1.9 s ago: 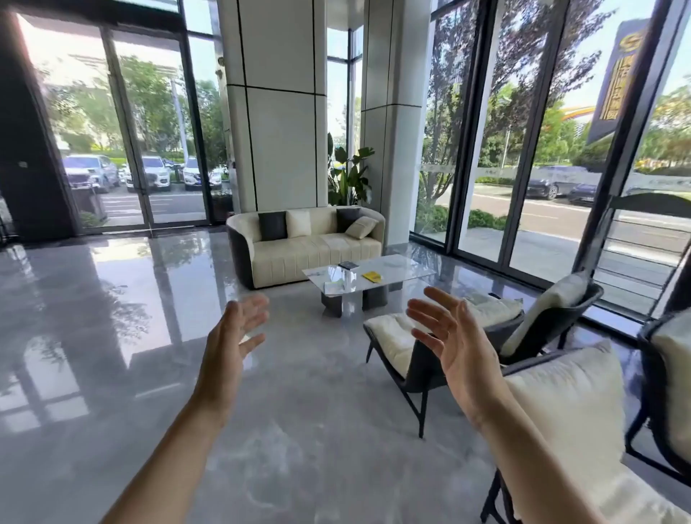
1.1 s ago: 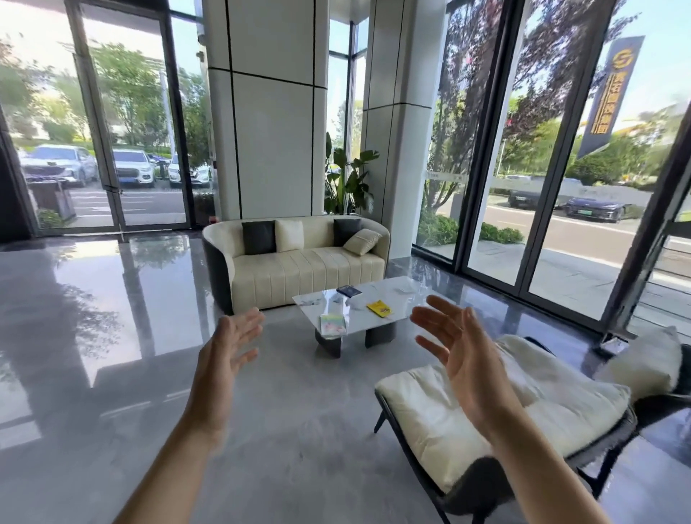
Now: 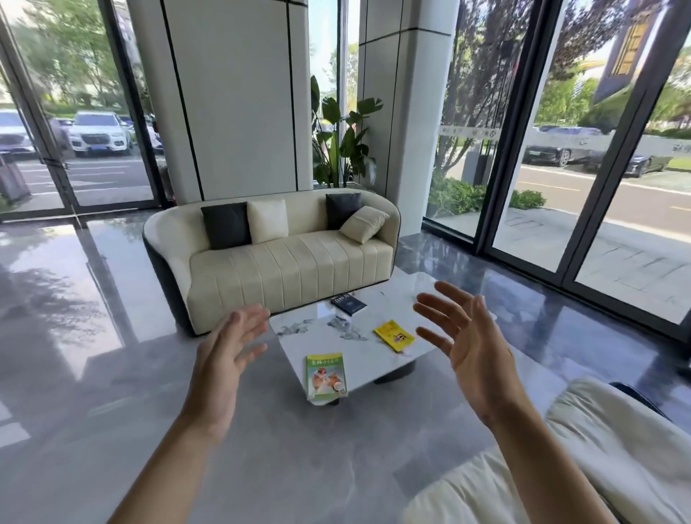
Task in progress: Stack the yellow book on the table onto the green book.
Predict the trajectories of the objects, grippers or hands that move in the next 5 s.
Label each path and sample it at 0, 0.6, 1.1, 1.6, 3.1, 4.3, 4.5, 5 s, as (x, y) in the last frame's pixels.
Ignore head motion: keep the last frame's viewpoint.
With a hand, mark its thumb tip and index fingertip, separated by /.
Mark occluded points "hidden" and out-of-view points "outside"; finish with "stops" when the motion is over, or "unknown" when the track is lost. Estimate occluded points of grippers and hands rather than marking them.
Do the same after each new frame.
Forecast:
yellow book: (394, 335) (394, 335) (394, 335) (394, 335) (388, 343) (331, 410) (330, 413) (333, 418)
green book: (326, 376) (326, 376) (326, 376) (326, 376) (326, 376) (326, 376) (326, 376) (325, 361)
left hand: (247, 312)/(265, 302) (302, 212)/(310, 220) (352, 233)/(357, 236) (376, 269)/(378, 274) (379, 336)/(379, 330) (313, 386)/(309, 382) (314, 386)/(308, 381) (316, 378)/(314, 380)
right hand: (469, 294)/(430, 285) (397, 209)/(383, 213) (411, 225)/(400, 226) (416, 259)/(407, 263) (396, 330)/(394, 330) (340, 379)/(339, 376) (340, 379)/(341, 377) (342, 372)/(346, 369)

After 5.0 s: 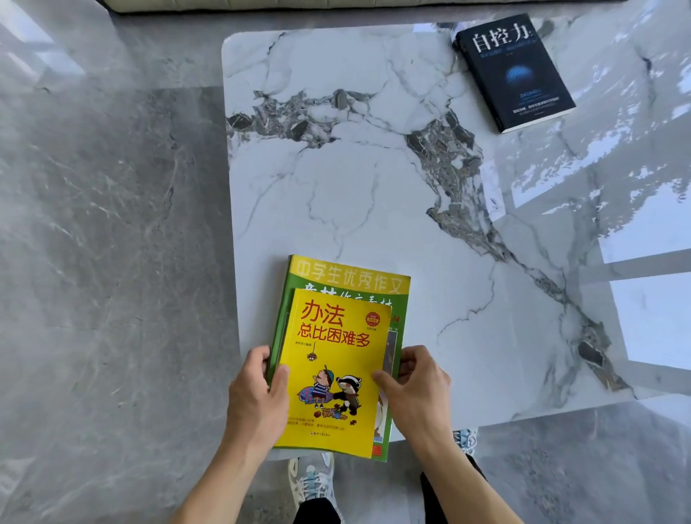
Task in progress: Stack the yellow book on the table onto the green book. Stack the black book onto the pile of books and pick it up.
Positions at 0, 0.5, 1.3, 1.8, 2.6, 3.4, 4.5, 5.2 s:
yellow book: (331, 372) (415, 318) (403, 337) (403, 337) (403, 337) (403, 337) hidden hidden
green book: (343, 292) (432, 231) (463, 207) stops
black book: (515, 72) (515, 72) (515, 72) (515, 72) (521, 88) (514, 211) (460, 291) (464, 289)
left hand: (286, 363)/(284, 357) (393, 304)/(389, 300) (452, 236)/(437, 238) (520, 79)/(519, 91) (503, 110)/(513, 97) (516, 257)/(497, 235) (432, 329)/(421, 303) (454, 282)/(437, 274)
right hand: (379, 366)/(396, 359) (489, 290)/(495, 283) (615, 179)/(610, 187) (603, 87)/(593, 84) (577, 111)/(572, 112) (584, 238)/(581, 228) (513, 309)/(510, 305) (505, 278)/(511, 276)

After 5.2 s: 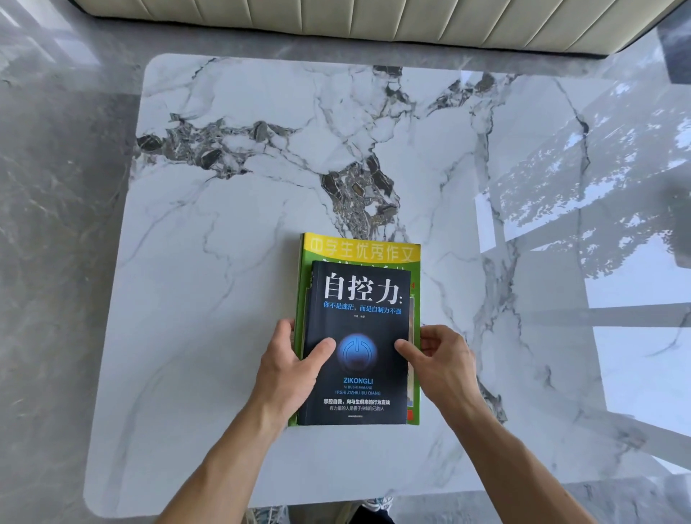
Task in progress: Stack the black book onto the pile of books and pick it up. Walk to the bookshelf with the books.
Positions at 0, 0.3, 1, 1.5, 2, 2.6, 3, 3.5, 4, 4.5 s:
left hand: (333, 340)/(319, 328) (328, 344)/(319, 313) unknown

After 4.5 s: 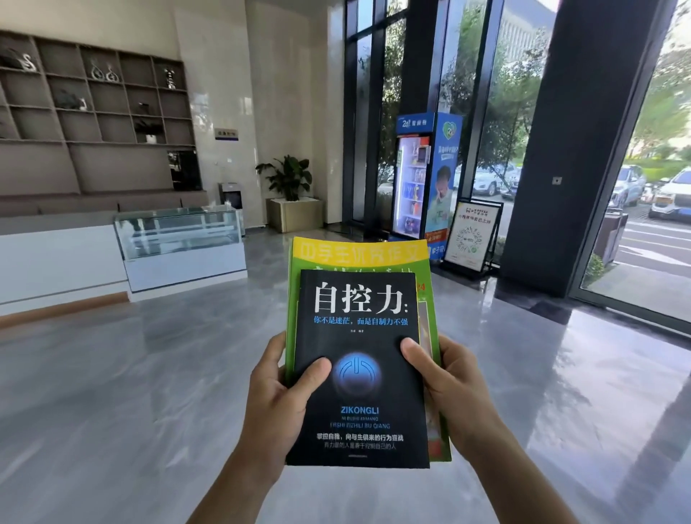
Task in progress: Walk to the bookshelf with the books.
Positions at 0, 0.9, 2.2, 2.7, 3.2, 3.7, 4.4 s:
green book: (360, 265) (319, 186) (305, 164) (298, 165) (281, 161) (262, 162) (236, 161)
black book: (358, 367) (319, 215) (306, 179) (299, 178) (283, 171) (265, 171) (239, 169)
left hand: (327, 363)/(320, 340) (309, 210)/(306, 203) (301, 178)/(299, 174) (295, 176)/(293, 174) (280, 171)/(277, 169) (261, 172)/(259, 169) (237, 169)/(234, 168)
right hand: (402, 341)/(398, 344) (331, 206)/(330, 210) (313, 175)/(312, 177) (304, 173)/(303, 176) (288, 167)/(287, 169) (268, 167)/(267, 169) (242, 166)/(241, 169)

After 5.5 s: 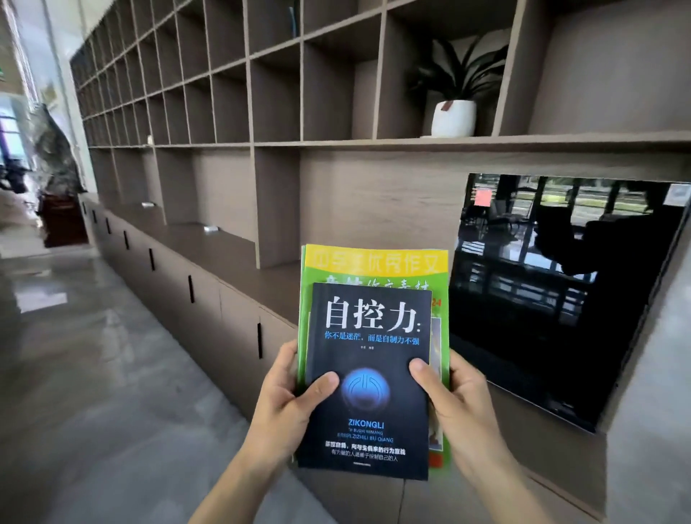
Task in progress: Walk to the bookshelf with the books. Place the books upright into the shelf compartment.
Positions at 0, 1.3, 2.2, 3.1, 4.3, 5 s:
yellow book: hidden hidden (289, 228) (293, 250) (288, 250) (280, 249)
green book: (375, 277) (268, 207) (290, 224) (294, 246) (290, 244) (282, 242)
black book: (366, 380) (265, 237) (284, 246) (289, 264) (293, 258) (287, 255)
left hand: (331, 376)/(324, 346) (255, 233)/(253, 231) (275, 241)/(278, 237) (281, 258)/(283, 248) (283, 258)/(286, 252) (275, 260)/(281, 247)
right hand: (406, 353)/(401, 347) (278, 233)/(278, 230) (290, 245)/(290, 243) (295, 265)/(298, 261) (286, 248)/(298, 254) (280, 244)/(287, 253)

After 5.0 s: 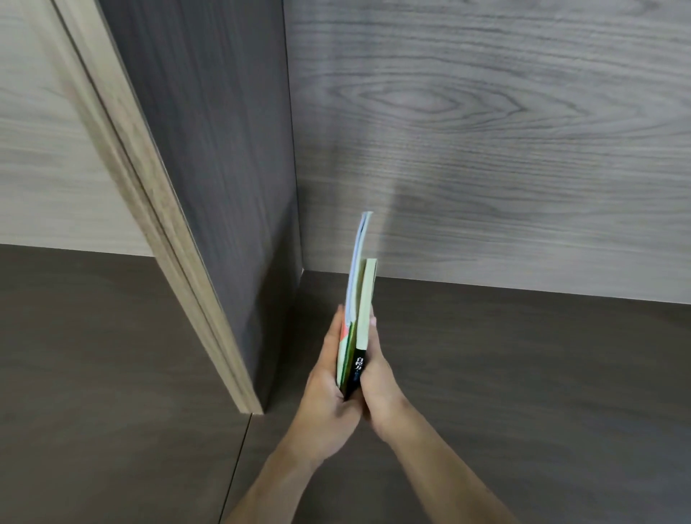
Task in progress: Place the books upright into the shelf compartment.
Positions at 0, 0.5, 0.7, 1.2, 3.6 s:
yellow book: (353, 330) (289, 323) (286, 325) (270, 332) (246, 371)
green book: (351, 297) (280, 297) (276, 297) (260, 298) (252, 308)
black book: (364, 324) (301, 317) (298, 319) (287, 327) (275, 352)
left hand: (362, 387)/(341, 311) (311, 375)/(292, 311) (306, 380)/(301, 327) (257, 373)/(269, 353) (166, 422)/(167, 364)
right hand: (363, 316)/(343, 308) (302, 311)/(287, 305) (303, 311)/(293, 301) (290, 306)/(291, 292) (299, 320)/(289, 301)

